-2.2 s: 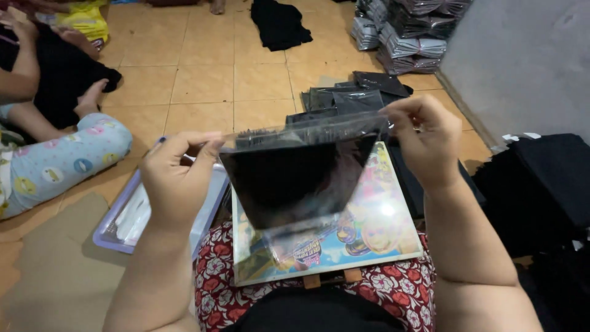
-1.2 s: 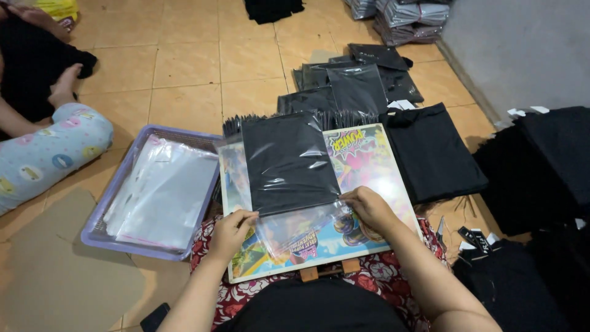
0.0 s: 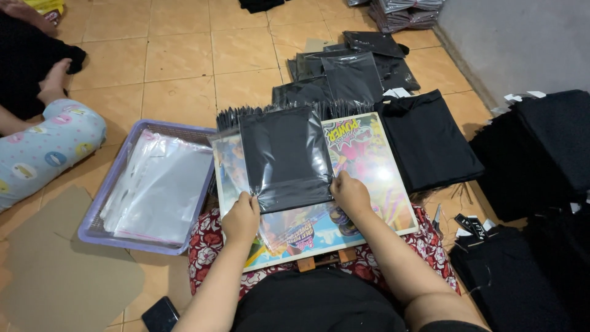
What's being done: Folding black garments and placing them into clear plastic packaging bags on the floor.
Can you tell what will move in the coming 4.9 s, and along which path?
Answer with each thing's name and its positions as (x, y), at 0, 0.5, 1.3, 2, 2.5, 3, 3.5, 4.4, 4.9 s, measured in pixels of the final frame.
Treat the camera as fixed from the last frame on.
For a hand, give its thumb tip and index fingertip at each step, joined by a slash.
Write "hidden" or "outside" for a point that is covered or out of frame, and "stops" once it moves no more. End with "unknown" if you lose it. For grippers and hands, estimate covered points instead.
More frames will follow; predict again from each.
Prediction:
black garment in clear plastic bag: (287, 160) (287, 158) (283, 171) (292, 175) (327, 111) (352, 85) stops
folded black garment: (431, 140) (431, 140) (431, 140) (431, 140) (431, 140) (431, 140) (431, 140) (448, 122) (347, 131)
left hand: (254, 198)/(251, 206) (253, 201)/(244, 181) (289, 176)/(278, 149) (287, 165)/(276, 141) (257, 155)/(259, 137) (277, 165)/(275, 147) (278, 165)/(275, 148) (278, 169)/(275, 147) (263, 169)/(259, 149)
right hand: (337, 182)/(340, 187) (338, 178)/(344, 171) (293, 172)/(282, 153) (303, 152)/(309, 127) (355, 75)/(359, 71) (429, 150)/(433, 144) (458, 172)/(461, 174) (455, 143)/(469, 138) (376, 168)/(389, 150)

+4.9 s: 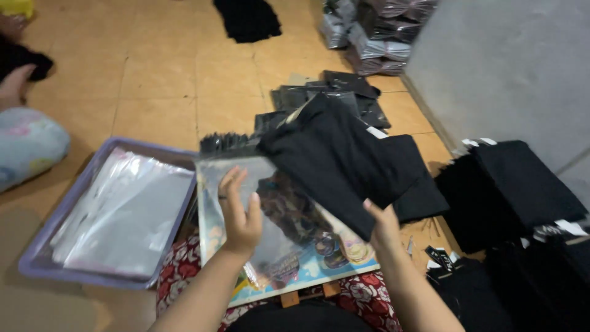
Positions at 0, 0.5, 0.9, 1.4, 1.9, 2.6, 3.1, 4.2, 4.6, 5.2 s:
folded black garment: (336, 161) (314, 227) (306, 226) (298, 231) (307, 229) (324, 228) (343, 221) (399, 229) (400, 239) (341, 273)
clear plastic packaging bag: (258, 221) (258, 221) (258, 221) (258, 221) (258, 221) (258, 221) (258, 221) (267, 215) (267, 207) (261, 207)
left hand: (259, 196)/(257, 176) (295, 215)/(292, 188) (244, 215)/(230, 196) (251, 222)/(244, 221) (263, 210)/(256, 208) (289, 190)/(270, 165) (304, 202)/(311, 191) (264, 224)/(263, 205) (278, 230)/(274, 226) (282, 211)/(281, 211)
right hand: (364, 198)/(374, 182) (346, 248)/(347, 236) (361, 208)/(369, 214) (292, 190)/(308, 176) (299, 187)/(307, 171) (304, 200)/(299, 190) (359, 172)/(353, 172) (390, 179)/(387, 178) (374, 193)/(368, 193) (311, 230)/(308, 231)

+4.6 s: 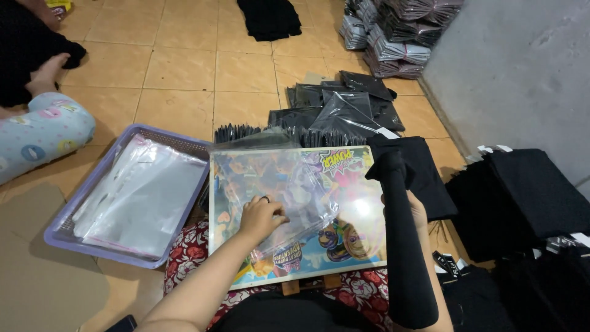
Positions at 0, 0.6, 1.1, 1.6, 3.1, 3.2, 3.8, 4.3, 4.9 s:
folded black garment: (406, 235) (344, 265) (320, 250) (315, 217) (311, 215) (311, 215) (308, 211) (300, 211) (296, 216)
clear plastic packaging bag: (277, 198) (271, 196) (278, 201) (289, 179) (291, 183) (291, 183) (292, 182) (293, 180) (291, 185)
left hand: (286, 220)/(282, 216) (291, 200)/(289, 200) (331, 222)/(325, 222) (293, 198)/(282, 187) (266, 198)/(262, 191) (265, 199)/(261, 193) (267, 195)/(255, 188) (264, 217)/(264, 213) (257, 239)/(251, 211)
right hand: (382, 189)/(377, 189) (318, 222)/(315, 223) (319, 207)/(314, 207) (309, 177)/(310, 177) (276, 192)/(270, 186) (279, 198)/(273, 186) (269, 204)/(264, 179) (339, 210)/(344, 203) (340, 223)/(334, 219)

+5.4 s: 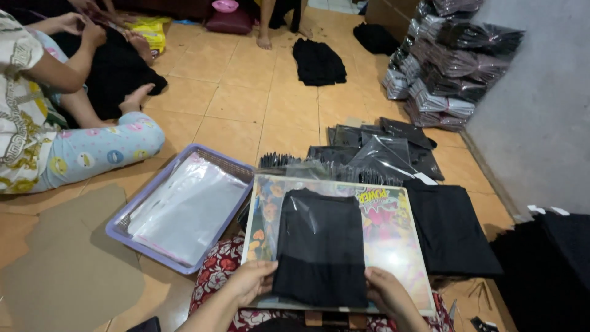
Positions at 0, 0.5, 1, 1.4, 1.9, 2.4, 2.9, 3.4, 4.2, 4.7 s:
folded black garment: (321, 249) (330, 213) (335, 230) (348, 177) (321, 201) (324, 200) (328, 200) (326, 199) (325, 202) (327, 205)
clear plastic packaging bag: (321, 235) (330, 215) (341, 224) (348, 177) (322, 208) (324, 208) stops
left hand: (279, 263)/(280, 268) (272, 186)/(283, 191) (268, 185)/(280, 192) (296, 150)/(300, 162) (288, 255)/(282, 269) (329, 240)/(337, 222) (332, 246)/(338, 222) (329, 246)/(335, 226) (286, 260)/(292, 255) (278, 255)/(292, 237)
right hand: (365, 270)/(363, 277) (421, 196)/(410, 198) (453, 203)/(438, 207) (436, 162)/(428, 169) (368, 249)/(366, 252) (326, 272)/(326, 265) (329, 274)/(334, 276) (482, 308)/(476, 305) (369, 257)/(369, 254) (372, 249)/(366, 250)

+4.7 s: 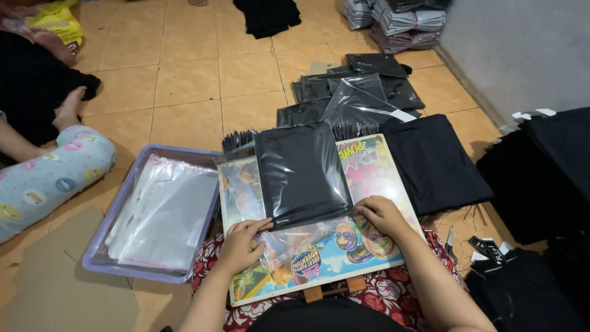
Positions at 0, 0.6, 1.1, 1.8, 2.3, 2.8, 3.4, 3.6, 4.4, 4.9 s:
left hand: (263, 242)/(272, 219) (273, 234)/(275, 228) (278, 233)/(277, 213) (282, 234)/(284, 227) (270, 231)/(276, 226) (266, 215)/(268, 217) (265, 205)/(265, 212) (266, 204)/(264, 212) (266, 204)/(255, 189) (278, 200)/(279, 177)
right hand: (358, 207)/(353, 209) (358, 206)/(353, 210) (358, 205)/(354, 209) (356, 204)/(351, 206) (356, 204)/(351, 206) (357, 206)/(354, 211) (355, 198)/(354, 204) (353, 197)/(353, 203) (355, 196)/(362, 191) (351, 200)/(353, 187)

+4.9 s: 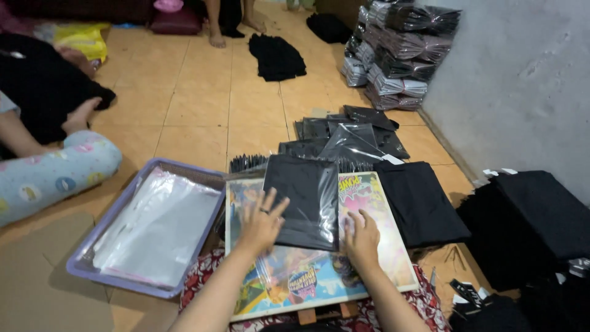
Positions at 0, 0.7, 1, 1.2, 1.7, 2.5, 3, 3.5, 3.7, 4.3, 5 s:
folded black garment: (301, 202) (302, 253) (301, 260) (301, 262) (305, 257) (315, 252) (360, 131) (343, 138) stops
clear plastic packaging bag: (301, 202) (302, 253) (301, 260) (301, 262) (305, 257) (315, 252) (360, 131) (343, 138) stops
left hand: (281, 217)/(285, 196) (302, 217)/(289, 185) (302, 224)/(281, 186) (301, 223)/(283, 188) (309, 222)/(282, 189) (251, 206)/(259, 201) (259, 207)/(261, 199) (271, 218)/(265, 197) (262, 220)/(260, 201) (257, 218)/(258, 203) (255, 217)/(257, 201)
right hand: (346, 227)/(348, 215) (297, 212)/(307, 186) (291, 227)/(299, 193) (292, 227)/(298, 196) (309, 220)/(311, 193) (354, 244)/(354, 234) (391, 158)/(390, 151) (329, 256)/(322, 236) (398, 231)/(409, 220) (443, 235)/(441, 235) (443, 212)/(447, 210)

